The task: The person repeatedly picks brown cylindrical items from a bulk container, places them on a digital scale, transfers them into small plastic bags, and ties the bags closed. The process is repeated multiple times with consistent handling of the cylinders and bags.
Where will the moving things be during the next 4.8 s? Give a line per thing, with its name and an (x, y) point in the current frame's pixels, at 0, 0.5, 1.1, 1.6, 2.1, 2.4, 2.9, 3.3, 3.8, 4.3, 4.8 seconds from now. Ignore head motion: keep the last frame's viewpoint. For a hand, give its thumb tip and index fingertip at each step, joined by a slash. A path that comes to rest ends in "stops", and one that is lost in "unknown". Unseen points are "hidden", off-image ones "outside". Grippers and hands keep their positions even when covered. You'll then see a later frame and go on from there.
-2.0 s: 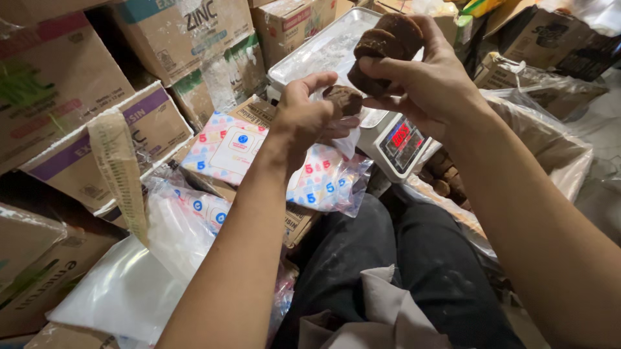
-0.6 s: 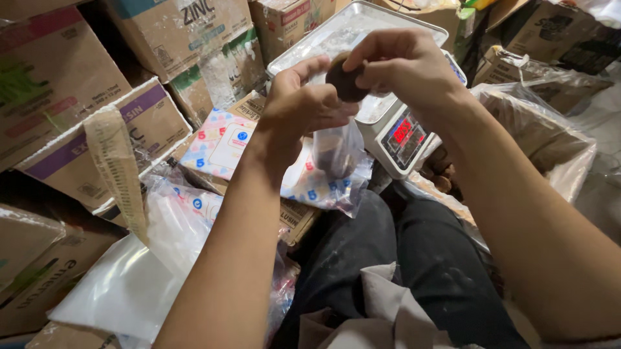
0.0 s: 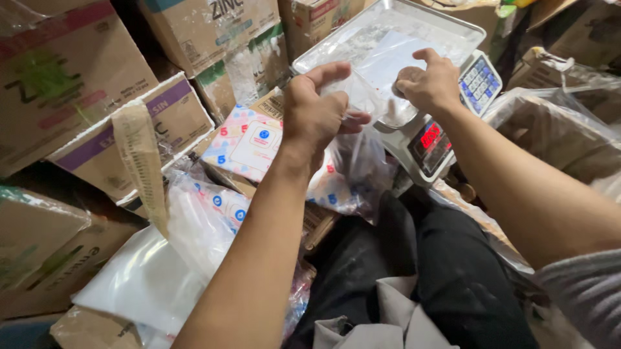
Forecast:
small clear plastic bag: (359, 145) (359, 143) (367, 156) (431, 186) (477, 217) (496, 235) (490, 251) (500, 227) (456, 272) (485, 267) (572, 289)
stack of brown cylinders: (359, 165) (358, 164) (366, 167) (430, 214) (455, 245) (472, 264) (473, 271) hidden hidden hidden hidden
brown cylinder piece: (408, 81) (410, 75) (367, 107) (431, 175) (469, 224) (486, 244) (492, 252) hidden hidden hidden hidden
left hand: (340, 99)/(349, 67) (338, 91)/(345, 64) (350, 109)/(359, 70) (430, 103)/(436, 77) (489, 155)/(484, 157) (510, 186)/(498, 176) (559, 200)/(551, 186) (531, 235)/(529, 233) (505, 235)/(515, 235) (515, 264)/(510, 239) outside
right hand: (398, 82)/(416, 52) (399, 83)/(426, 53) (392, 111)/(372, 50) (479, 121)/(479, 98) (540, 192)/(529, 174) outside/(617, 175) (504, 217)/(501, 202) (532, 182)/(535, 177) (528, 256)/(506, 210) (556, 271)/(566, 262) outside

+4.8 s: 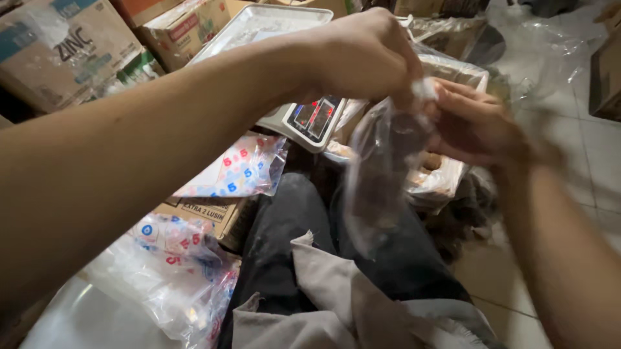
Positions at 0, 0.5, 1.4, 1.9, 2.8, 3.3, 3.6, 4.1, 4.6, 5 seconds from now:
small clear plastic bag: (383, 170) (372, 176) (356, 184) (342, 146) (340, 192) (329, 191) (334, 189) (343, 185) (342, 188) (349, 166)
left hand: (398, 100)/(413, 98) (342, 90)/(325, 103) (367, 143)/(361, 136) (347, 172)/(344, 165) (339, 167)/(327, 135) (329, 160)/(310, 133) (347, 163)/(339, 126) (343, 173)/(342, 158) (335, 171)/(343, 155) (347, 138)/(356, 132)
right hand: (439, 88)/(410, 90) (338, 110)/(326, 113) (369, 128)/(361, 135) (343, 169)/(345, 159) (352, 168)/(341, 146) (341, 180)/(338, 168) (343, 176)/(341, 161) (344, 156)/(349, 166) (341, 146)/(344, 170) (355, 127)/(357, 136)

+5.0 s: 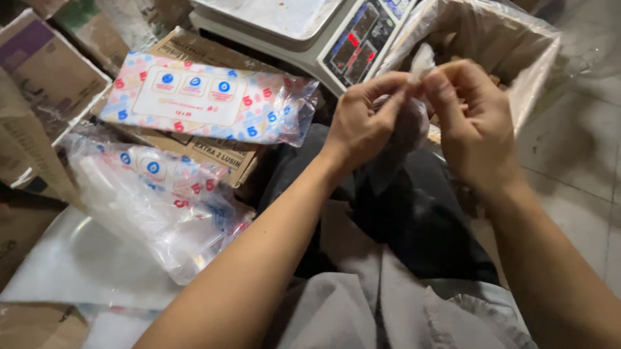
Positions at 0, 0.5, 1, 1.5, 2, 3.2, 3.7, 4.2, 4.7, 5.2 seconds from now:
small clear plastic bag: (403, 126) (519, 138) (517, 221) hidden hidden hidden hidden hidden hidden hidden
small clear plastic bag: hidden hidden hidden hidden hidden hidden (291, 106) (301, 112) (348, 95) (368, 104)
left hand: (405, 90)/(415, 83) (519, 83)/(508, 89) (548, 148)/(536, 149) (540, 152)/(529, 149) (517, 137)/(511, 134) (313, 116)/(282, 91) (282, 132)/(247, 99) (270, 133)/(251, 112) (409, 82)/(395, 99) (436, 99)/(423, 111)
right hand: (430, 77)/(422, 89) (500, 163)/(519, 136) (515, 209)/(519, 215) (513, 181)/(510, 181) (528, 203)/(528, 204) (327, 118)/(316, 115) (290, 120)/(293, 126) (318, 105)/(316, 113) (399, 105)/(403, 104) (432, 127)/(439, 127)

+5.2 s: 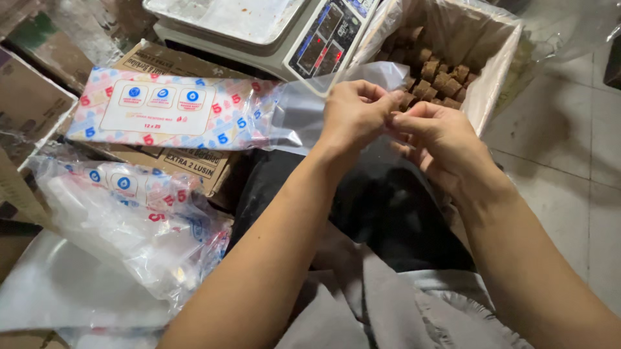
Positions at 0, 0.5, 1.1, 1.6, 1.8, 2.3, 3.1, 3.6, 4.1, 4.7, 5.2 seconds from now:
small clear plastic bag: (335, 102) (389, 125) (392, 103) (389, 95) (372, 103) (357, 104) (350, 87) stops
left hand: (399, 92)/(390, 105) (385, 85)/(387, 86) (409, 97)/(362, 52) (374, 96)/(379, 95) (357, 90)/(363, 84) (341, 89)/(346, 80) (334, 84)/(345, 71) stops
right hand: (398, 119)/(405, 118) (438, 99)/(413, 96) (449, 58)/(448, 61) (381, 121)/(381, 84) (380, 99)/(377, 84) (395, 98)/(404, 84) (371, 69)/(412, 69) (382, 64)/(417, 72) (390, 66)/(419, 79) (398, 71)/(420, 86) (372, 66)/(392, 71)

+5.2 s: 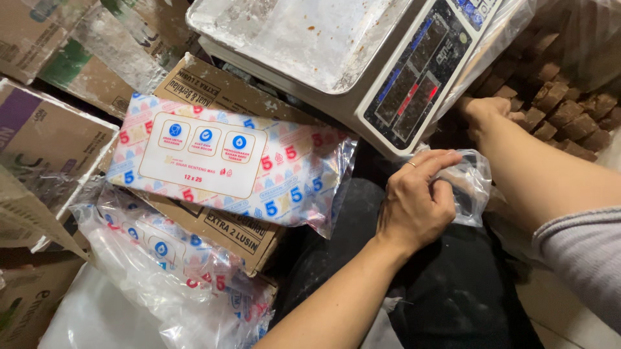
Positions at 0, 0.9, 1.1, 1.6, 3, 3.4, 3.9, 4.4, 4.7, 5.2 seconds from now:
small clear plastic bag: (463, 186) (466, 193) (467, 197) (467, 199) (449, 190) (439, 193) (446, 190) stops
stack of brown cylinders: hidden (476, 112) (476, 112) hidden (391, 6) (331, 41) (319, 55) (327, 50) stops
left hand: (435, 177)/(455, 156) (436, 185)/(456, 165) (438, 189)/(457, 168) (439, 191)/(458, 169) (417, 187)/(429, 161) (411, 187)/(424, 159) (414, 187)/(429, 159) stops
right hand: (468, 95)/(494, 102) (476, 122)/(487, 118) (482, 125)/(487, 121) (455, 137)/(488, 102) (381, 12)/(396, 10) (329, 61)/(322, 40) (346, 77)/(326, 85) (479, 145)/(476, 122) (453, 158)/(452, 127) (463, 153)/(465, 135)

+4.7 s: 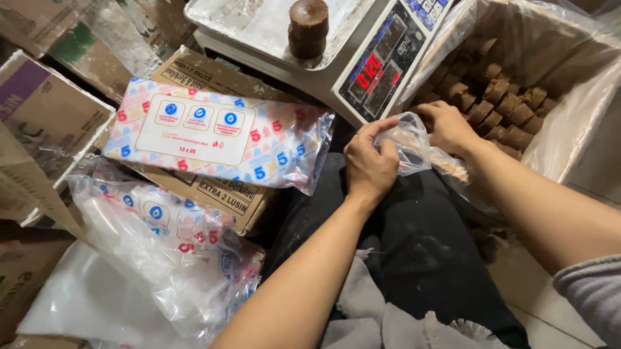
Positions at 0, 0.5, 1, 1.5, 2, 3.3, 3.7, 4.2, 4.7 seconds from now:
rough brown cylinder piece: hidden hidden (445, 70) outside (338, 4) stops
flat brown cylinder piece: hidden hidden hidden hidden hidden hidden hidden (437, 124) (426, 8)
right hand: (418, 137)/(417, 110) (426, 131)/(427, 116) (465, 65)/(451, 62) outside outside (426, 144)/(432, 124) (430, 144)/(433, 127) (446, 122)/(449, 113) outside/(450, 5)

